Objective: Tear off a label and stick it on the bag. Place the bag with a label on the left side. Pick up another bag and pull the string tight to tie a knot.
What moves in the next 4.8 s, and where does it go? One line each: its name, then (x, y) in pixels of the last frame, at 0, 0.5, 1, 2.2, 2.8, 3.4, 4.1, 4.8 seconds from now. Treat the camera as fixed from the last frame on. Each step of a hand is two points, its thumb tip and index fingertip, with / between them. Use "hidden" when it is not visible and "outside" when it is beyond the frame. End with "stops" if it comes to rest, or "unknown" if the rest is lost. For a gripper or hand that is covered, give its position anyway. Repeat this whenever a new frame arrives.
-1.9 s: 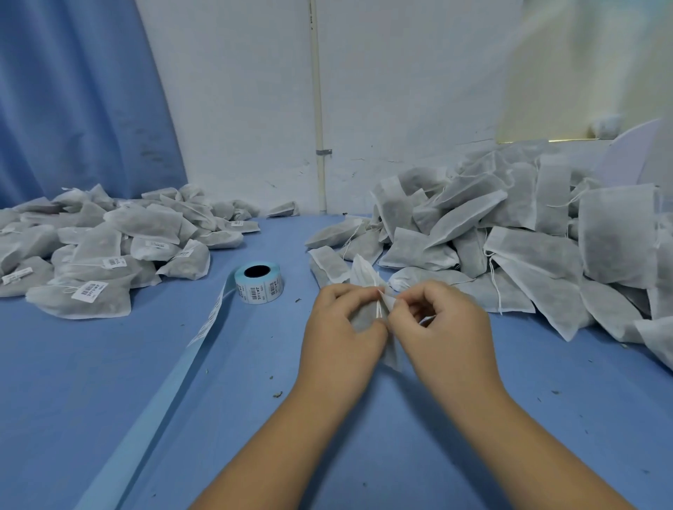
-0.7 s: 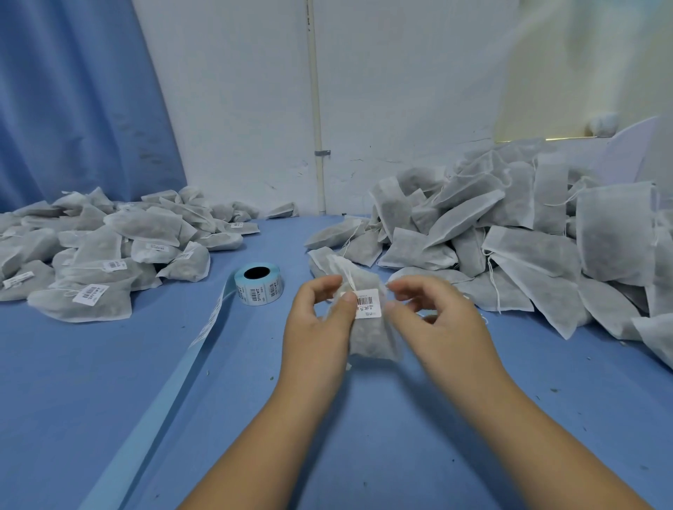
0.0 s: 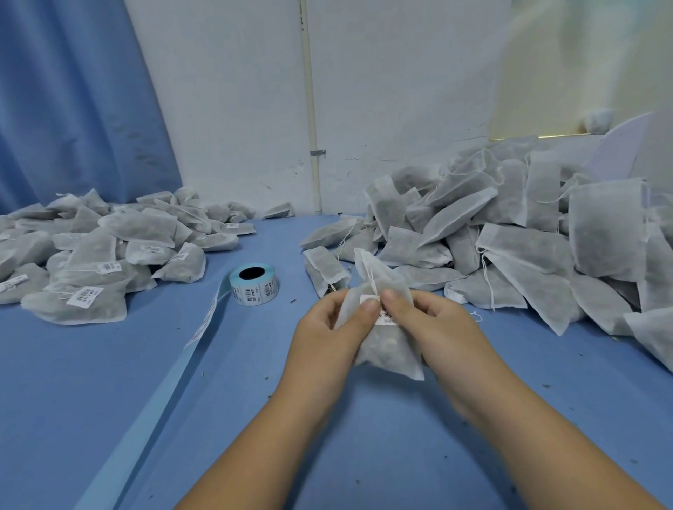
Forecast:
white mesh drawstring bag: (384, 324) (377, 327) (381, 312) (100, 146) hidden hidden hidden hidden
white mesh drawstring bag: (325, 269) (325, 269) (325, 269) (325, 269) (325, 269) (325, 269) (332, 278) (374, 304)
left hand: (380, 302)/(376, 294) (365, 298)/(368, 302) (381, 315)/(375, 304) (103, 282)/(110, 278) (246, 256)/(252, 254) (298, 302)/(306, 287) (305, 296)/(308, 276) (377, 320)/(372, 269)
right hand: (381, 292)/(370, 306) (374, 303)/(369, 315) (391, 299)/(382, 309) (132, 174)/(128, 173) (286, 277)/(278, 280) (360, 282)/(364, 280) (352, 282)/(345, 275) (400, 312)/(392, 280)

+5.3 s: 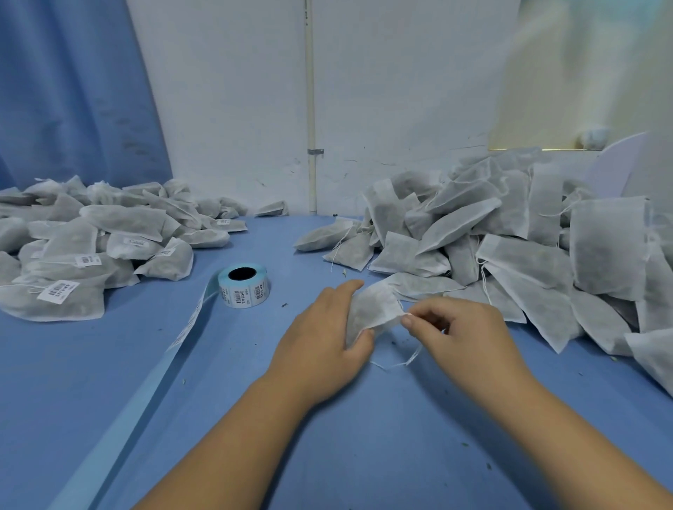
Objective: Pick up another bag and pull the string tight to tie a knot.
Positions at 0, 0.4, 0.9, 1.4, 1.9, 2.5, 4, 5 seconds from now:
white mesh drawstring bag: (372, 312) (376, 315) (293, 361) (380, 329) (358, 340) (324, 357) (304, 361) (360, 373)
left hand: (372, 323)/(363, 276) (376, 322)/(365, 273) (390, 332)/(387, 289) (378, 323)/(378, 303) (399, 313)/(379, 281) (430, 291)/(437, 351) (420, 318)/(427, 330) (418, 309)/(430, 316)
right hand: (402, 320)/(402, 331) (416, 319)/(416, 327) (382, 320)/(422, 337) (426, 272)/(480, 298) (435, 276)/(468, 303) (446, 300)/(455, 317) (462, 310)/(463, 326) (441, 317)/(443, 328)

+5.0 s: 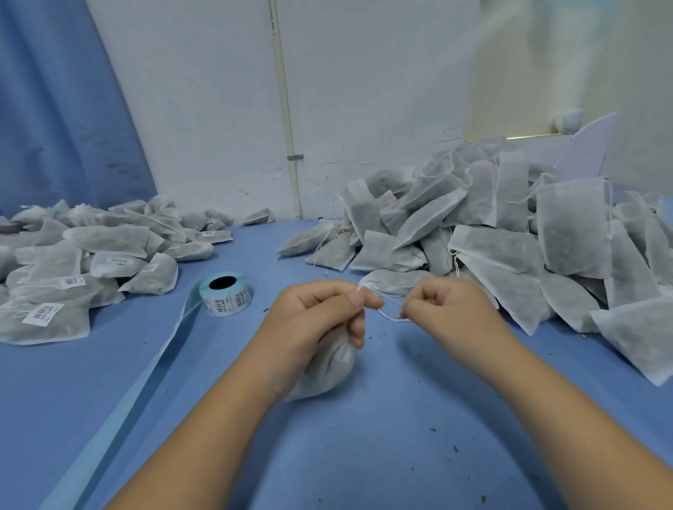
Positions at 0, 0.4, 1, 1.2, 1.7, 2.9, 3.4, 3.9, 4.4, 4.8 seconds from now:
white mesh drawstring bag: (326, 368) (329, 373) (335, 382) (334, 379) (330, 385) (327, 396) stops
left hand: (370, 302)/(383, 308) (361, 316)/(386, 308) (371, 302)/(384, 328) (363, 295)/(374, 319) (367, 304)/(372, 332) (397, 322)/(395, 344) (379, 305)/(390, 333) (373, 300)/(378, 327) (375, 299)/(381, 330) (383, 307)/(390, 326)
right hand: (406, 308)/(409, 319) (385, 337)/(387, 348) (392, 287)/(390, 267) (376, 298)/(372, 301) (374, 316)/(373, 324) (397, 340)/(397, 344) (389, 331)/(394, 338) (370, 299)/(375, 302) (373, 320)/(379, 307) (386, 323)/(379, 306)

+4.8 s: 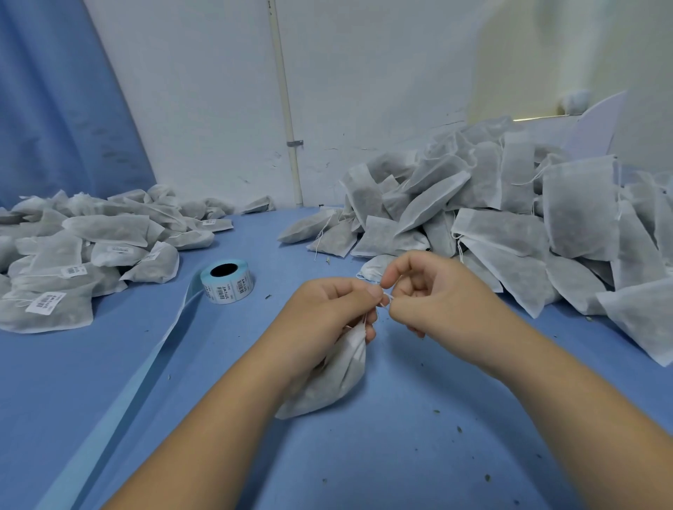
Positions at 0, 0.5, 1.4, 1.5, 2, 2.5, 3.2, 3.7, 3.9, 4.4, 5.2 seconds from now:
white mesh drawstring bag: (331, 375) (325, 379) (320, 385) (320, 386) (318, 387) (319, 387) (293, 383) (286, 395) (284, 397) (335, 339) (331, 324)
left hand: (386, 290)/(394, 308) (386, 296)/(383, 315) (389, 313)/(384, 328) (388, 313)/(382, 329) (388, 318)/(380, 332) (385, 313)/(374, 330) (339, 296)/(347, 312) (353, 348)/(346, 348) (336, 376)/(319, 373) (324, 282)/(326, 302) (318, 287)/(330, 290)
right hand: (389, 306)/(382, 289) (383, 298)/(367, 307) (386, 315)/(386, 314) (383, 315)/(386, 315) (378, 311)/(376, 316) (369, 304)/(377, 318) (409, 296)/(412, 311) (424, 290)/(425, 302) (425, 287)/(424, 299) (360, 314)/(358, 319) (345, 317)/(339, 313)

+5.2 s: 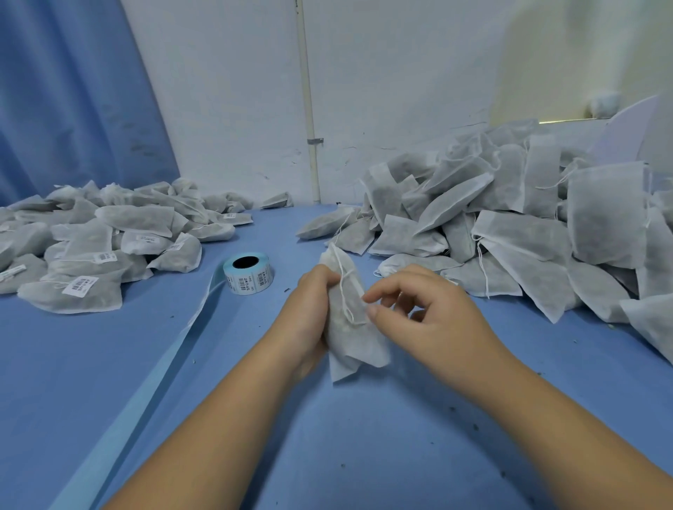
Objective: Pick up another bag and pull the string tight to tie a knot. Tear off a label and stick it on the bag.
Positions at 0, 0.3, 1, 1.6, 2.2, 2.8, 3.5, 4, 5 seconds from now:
white mesh drawstring bag: (350, 319) (361, 312) (367, 311) (186, 286) (131, 295) (150, 294) (161, 289) (163, 288) (166, 295)
label roll with blue backing strip: (247, 273) (247, 273) (247, 273) (247, 273) (235, 270) (234, 266) (238, 262) (242, 268) (247, 269)
left hand: (339, 281)/(350, 285) (356, 280)/(357, 278) (357, 280)/(383, 303) (187, 273)/(196, 287) (125, 283)/(96, 261) (153, 310)/(163, 313) (166, 310)/(170, 312) (169, 312)/(179, 313) (171, 313)/(181, 317)
right hand: (367, 311)/(362, 307) (368, 298)/(373, 288) (353, 317)/(367, 300) (247, 322)/(260, 317) (193, 308)/(209, 293) (205, 297)/(198, 289) (181, 303)/(191, 296) (172, 308)/(180, 310) (194, 308)/(185, 316)

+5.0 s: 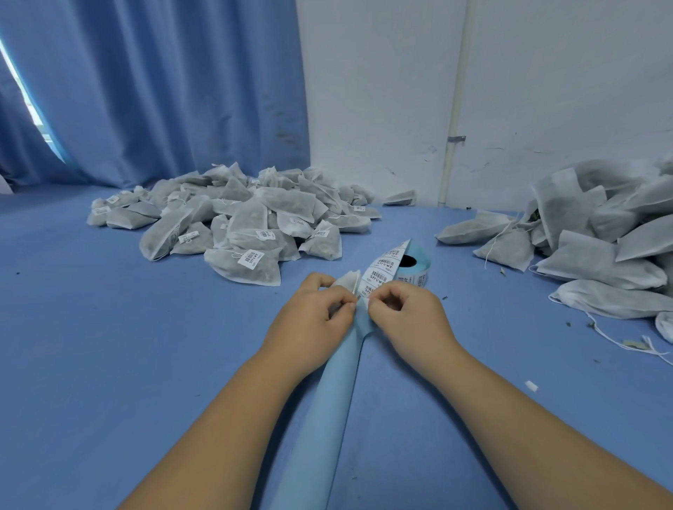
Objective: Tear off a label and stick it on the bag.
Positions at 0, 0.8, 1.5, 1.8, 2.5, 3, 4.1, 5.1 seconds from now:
white mesh drawstring bag: (346, 284) (305, 268) (560, 280) (578, 335) (606, 346) (615, 345) (579, 334) (653, 361)
white barcode label: (365, 298) (403, 268) (663, 309) (648, 322) (656, 310) (638, 316) outside outside
left hand: (349, 303)/(358, 310) (294, 257)/(311, 258) (545, 271)/(578, 248) (575, 328)/(591, 301) (601, 335)/(583, 304) (595, 322)/(580, 317) (597, 323)/(568, 324) (603, 316)/(624, 356)
right hand: (371, 303)/(369, 311) (424, 268)/(413, 272) outside/(672, 310) outside (670, 312)/outside (657, 319)/(653, 313) outside outside/(659, 301)

